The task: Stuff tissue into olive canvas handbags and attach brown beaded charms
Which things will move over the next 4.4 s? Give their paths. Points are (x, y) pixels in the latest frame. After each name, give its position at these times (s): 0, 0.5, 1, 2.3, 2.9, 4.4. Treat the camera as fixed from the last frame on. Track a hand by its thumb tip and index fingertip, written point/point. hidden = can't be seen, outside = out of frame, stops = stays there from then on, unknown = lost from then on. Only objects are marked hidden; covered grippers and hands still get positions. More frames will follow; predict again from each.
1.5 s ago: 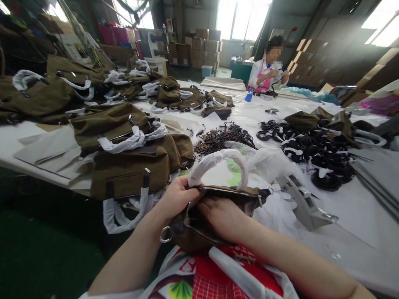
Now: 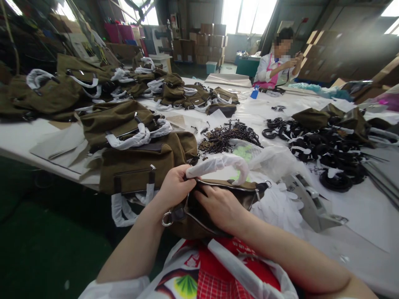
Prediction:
olive canvas handbag with white-wrapped handles: (213, 209) (214, 208) (210, 206) (181, 200) (192, 194) (197, 194)
left hand: (194, 183)/(199, 181) (194, 181)/(199, 179) (190, 179)/(196, 176) (166, 187)/(162, 187) (183, 180)/(184, 177) (176, 182)/(186, 176)
right hand: (202, 201)/(195, 195) (201, 201)/(194, 195) (201, 197)/(196, 192) (254, 187)/(252, 189) (241, 181)/(235, 183) (185, 188)/(184, 190)

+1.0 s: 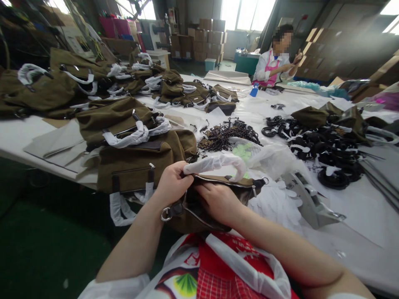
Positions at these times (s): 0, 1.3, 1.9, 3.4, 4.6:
olive canvas handbag with white-wrapped handles: (211, 204) (180, 198) (192, 192) (197, 193) (201, 199)
left hand: (190, 178)/(196, 175) (166, 186)/(161, 185) (183, 179)/(184, 176) (176, 181)/(186, 174) (182, 193)/(184, 170)
right hand: (201, 196)/(196, 191) (253, 185)/(252, 187) (242, 180)/(236, 181) (185, 187)/(184, 188) (189, 190)/(187, 191)

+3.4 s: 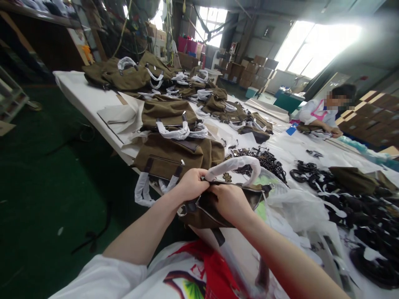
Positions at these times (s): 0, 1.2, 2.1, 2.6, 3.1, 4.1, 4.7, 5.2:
olive canvas handbag with white-wrapped handles: (221, 206) (229, 214) (230, 214) (231, 220) (212, 213) (223, 224) (227, 225) (222, 225)
strip of clear tape: hidden hidden hidden hidden hidden hidden (313, 226) (270, 217)
left hand: (207, 185)/(216, 183) (219, 201)/(226, 180) (213, 207)/(225, 199) (214, 211)/(228, 211) (243, 224)/(237, 231) (243, 231)/(237, 239) (246, 236)/(243, 245) (245, 238)/(243, 246)
right hand: (211, 195)/(208, 195) (216, 199)/(212, 199) (222, 206)/(218, 214) (253, 202)/(252, 178) unknown

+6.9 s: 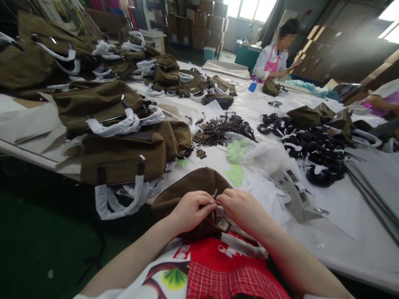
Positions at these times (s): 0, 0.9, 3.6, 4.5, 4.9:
olive canvas handbag with white-wrapped handles: (193, 202) (196, 200) (207, 187) (207, 187) (202, 192)
coiled black shoulder strap: hidden hidden (303, 127) (208, 180) (217, 187)
left hand: (218, 205)/(218, 212) (210, 212)/(216, 213) (309, 126)/(293, 133) (204, 190)/(202, 175) (216, 198)/(224, 183)
right hand: (223, 204)/(219, 206) (214, 213)/(215, 220) unknown

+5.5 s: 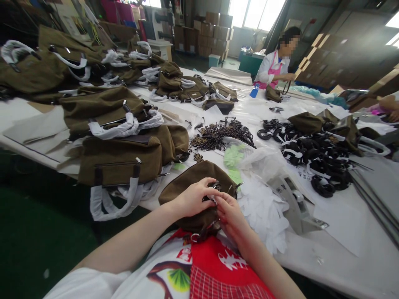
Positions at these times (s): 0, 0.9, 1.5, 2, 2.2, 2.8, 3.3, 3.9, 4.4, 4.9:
coiled black shoulder strap: (213, 191) (212, 194) (212, 198) (214, 197) (214, 200) (219, 201) stops
left hand: (211, 202)/(219, 197) (207, 191)/(208, 189) (208, 193)/(211, 195) (211, 196)/(211, 202) (212, 198)/(222, 191) (217, 195)/(218, 199) (222, 203)/(218, 200) (219, 212)/(216, 216) stops
right hand: (215, 196)/(216, 202) (225, 193)/(223, 196) (216, 204)/(219, 214) (216, 200)/(212, 204) (216, 200)/(214, 207) (224, 204)/(221, 203) (220, 226)/(222, 209) (223, 215)/(226, 205) (220, 218)/(218, 216) (220, 217)/(221, 213)

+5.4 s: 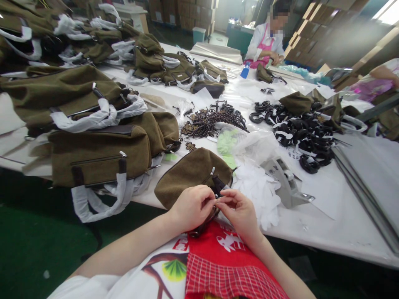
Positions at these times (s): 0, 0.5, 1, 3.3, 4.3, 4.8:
olive canvas handbag with white-wrapped handles: (194, 185) (194, 185) (194, 186) (177, 173) (174, 176) (169, 172)
brown beaded charm: hidden hidden hidden hidden (222, 127) (223, 180)
left hand: (214, 201)/(212, 205) (216, 202)/(212, 208) (221, 217)/(219, 194) (158, 153)/(149, 161) (160, 151)/(150, 139) (229, 186)/(230, 172)
right hand: (217, 204)/(221, 194) (219, 204)/(220, 195) (228, 198)/(229, 188) (298, 150)/(297, 150) (225, 126)/(224, 131) (232, 168)/(227, 172)

